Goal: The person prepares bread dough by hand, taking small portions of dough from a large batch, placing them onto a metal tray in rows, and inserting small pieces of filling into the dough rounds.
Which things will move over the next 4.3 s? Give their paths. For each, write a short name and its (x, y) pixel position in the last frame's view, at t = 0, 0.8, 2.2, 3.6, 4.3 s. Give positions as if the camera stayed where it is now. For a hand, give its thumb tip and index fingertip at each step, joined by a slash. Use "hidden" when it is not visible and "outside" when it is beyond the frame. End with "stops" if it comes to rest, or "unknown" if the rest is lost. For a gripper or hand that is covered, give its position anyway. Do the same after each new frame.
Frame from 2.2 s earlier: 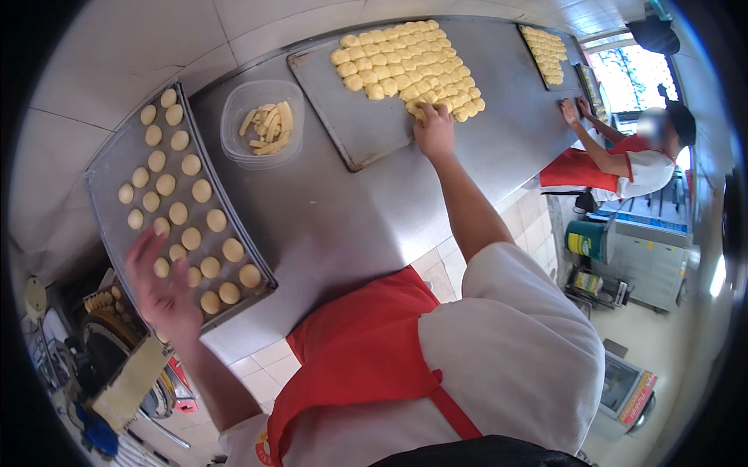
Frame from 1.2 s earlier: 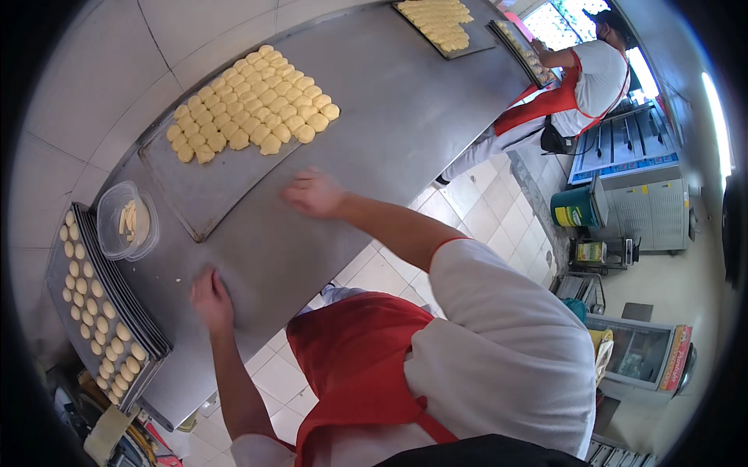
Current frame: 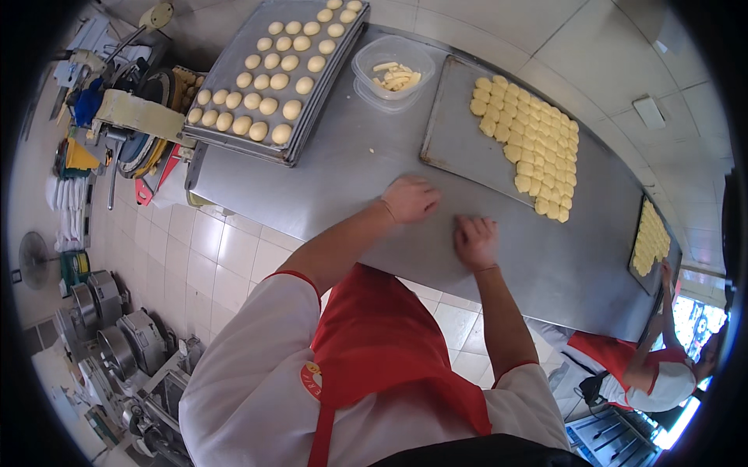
left hand: (431, 206)/(433, 200) (290, 15)/(290, 4) (416, 199)/(432, 163) (395, 221)/(402, 212) (401, 205)/(409, 199)
right hand: (461, 230)/(458, 217) (320, 16)/(318, 2) (539, 237)/(537, 229) (453, 261)/(459, 253) (468, 239)/(469, 226)

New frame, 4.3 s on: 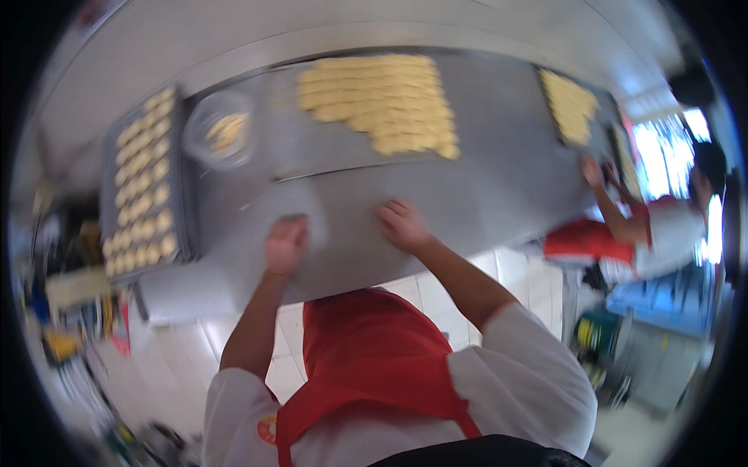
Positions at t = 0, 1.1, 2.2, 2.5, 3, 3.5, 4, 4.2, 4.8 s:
dough ball: hidden (121, 121) (137, 115) (129, 118) stops
dough ball: hidden hidden hidden hidden (295, 75) (399, 253) hidden hidden hidden
left hand: (303, 234)/(306, 225) (128, 121)/(125, 113) (139, 119)/(140, 108) (86, 169)/(81, 154) (207, 219)/(202, 200) (288, 278)/(284, 271) (307, 266)/(303, 251) (307, 227)/(307, 212) (307, 244)/(304, 240)
right hand: (381, 223)/(374, 212) (145, 112)/(143, 98) (149, 107)/(148, 103) (269, 119)/(274, 103) (306, 88)/(301, 79) (405, 253)/(398, 246) (385, 240)/(373, 234) (366, 202)/(352, 197) (376, 223)/(369, 215)

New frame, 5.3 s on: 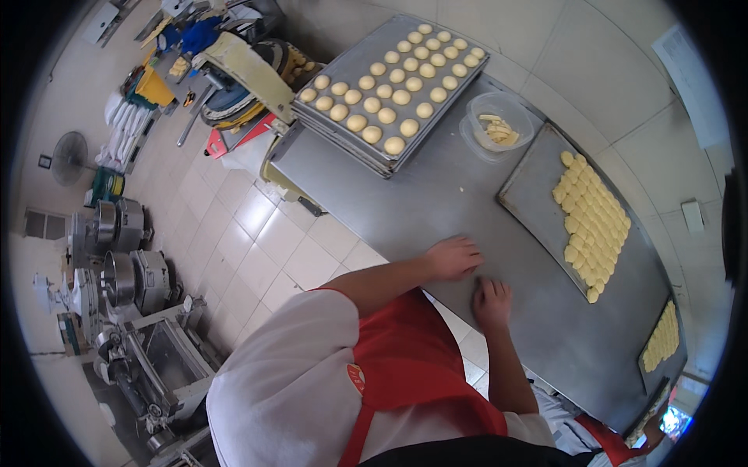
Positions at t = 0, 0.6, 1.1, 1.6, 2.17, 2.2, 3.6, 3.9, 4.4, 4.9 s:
dough ball: hidden (438, 212) (341, 68) (341, 70) (343, 62) stops
dough ball: hidden (509, 256) (357, 71) (356, 77) (359, 68) stops
left hand: (470, 267)/(476, 260) (441, 222)/(439, 201) (341, 73)/(348, 58) (341, 76)/(348, 65) (351, 99)/(354, 84) (366, 111)/(369, 95) (469, 248)/(479, 243) (442, 244)/(446, 239) (460, 258)/(466, 253) (487, 274)/(498, 267)
right hand: (482, 289)/(483, 278) (501, 262)/(510, 249) (356, 80)/(361, 69) (353, 88)/(358, 79) (560, 160)/(573, 157) (562, 162)/(574, 159) (480, 283)/(484, 276) (510, 300)/(516, 291) (484, 298)/(490, 285) (498, 284)/(499, 271)

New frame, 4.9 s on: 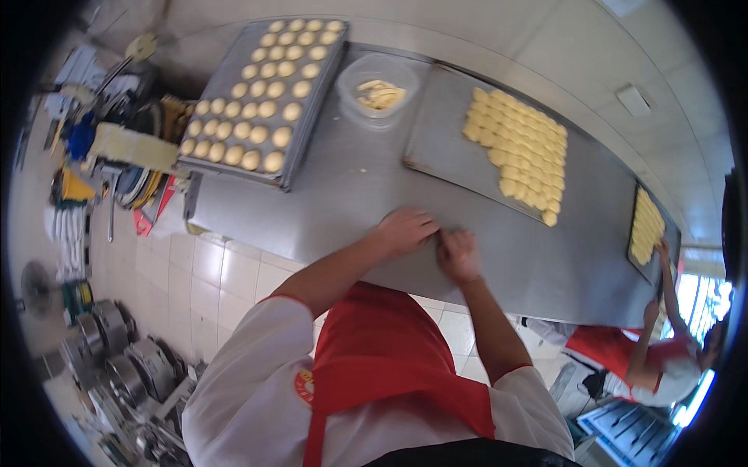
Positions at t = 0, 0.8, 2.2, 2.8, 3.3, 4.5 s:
dough ball: hidden (266, 91) hidden hidden (227, 87) (227, 87)
dough ball: hidden hidden hidden (458, 253) (385, 238) hidden
dough ball: hidden hidden (550, 217) (475, 272) hidden hidden
left hand: (429, 239)/(436, 228) (220, 102)/(217, 88) (298, 133)/(311, 106) (456, 262)/(460, 251) (389, 239)/(384, 230) (395, 230)/(401, 215)
right hand: (444, 243)/(439, 232) (267, 101)/(265, 86) (535, 225)/(552, 217) (492, 273)/(488, 261) (397, 242)/(395, 229) (476, 247)/(473, 237)

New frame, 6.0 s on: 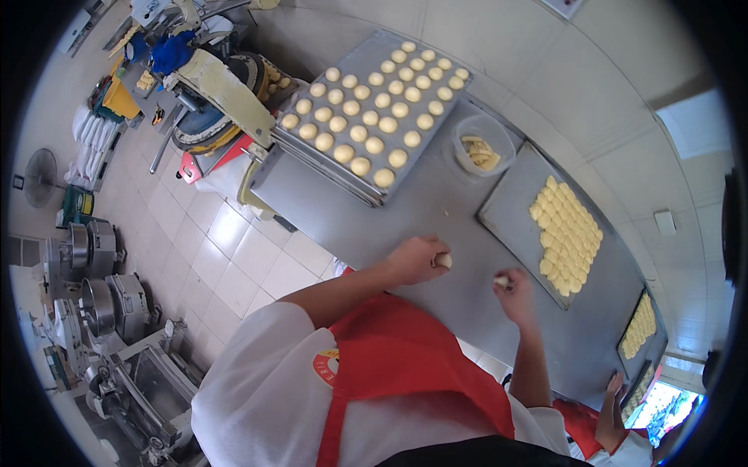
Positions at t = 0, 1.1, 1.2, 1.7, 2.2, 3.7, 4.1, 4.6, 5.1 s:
dough ball: (444, 260) (351, 59) stops
dough ball: (501, 281) (366, 68) stops
dough ball: hidden hidden hidden hidden (526, 320) hidden hidden hidden (452, 262)
dough ball: hidden hidden hidden (544, 267) (542, 323) hidden hidden hidden (515, 310)
left hand: (444, 270)/(448, 251) (354, 67)/(359, 60) (351, 67)/(358, 60) (468, 217)/(484, 197) (470, 297)/(482, 281) (462, 279)/(468, 275) (462, 286)/(467, 284) (476, 273)/(481, 271) (455, 273)/(457, 256)
right hand: (497, 289)/(499, 277) (386, 73)/(393, 61) (432, 105)/(441, 93) (537, 273)/(549, 267) (539, 328)/(543, 315) (487, 308)/(492, 306) (479, 313)/(486, 305) (480, 298)/(484, 291) (509, 310)/(514, 300)

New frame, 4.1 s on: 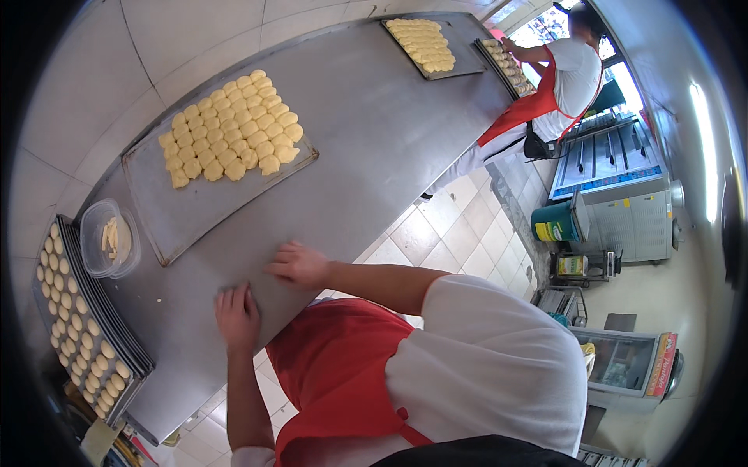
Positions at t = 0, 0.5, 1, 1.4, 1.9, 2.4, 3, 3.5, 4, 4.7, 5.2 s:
dough ball: hidden hidden (204, 311) (46, 330) (54, 316) hidden hidden hidden hidden hidden hidden
dough ball: hidden hidden (281, 238) (47, 311) (56, 311) hidden hidden hidden hidden hidden hidden
left hand: (241, 292)/(240, 285) (232, 270)/(231, 264) (215, 313)/(200, 303) (49, 331)/(41, 324) (56, 325)/(53, 314) unknown
right hand: (280, 276)/(271, 267) (264, 268)/(256, 263) (280, 246)/(269, 237) (52, 313)/(41, 305) (60, 312)/(54, 310) (148, 250)/(142, 233) (295, 207)/(288, 201) (284, 287)/(271, 272) (268, 266)/(257, 256) (294, 258)/(286, 250) (280, 273)/(273, 266)

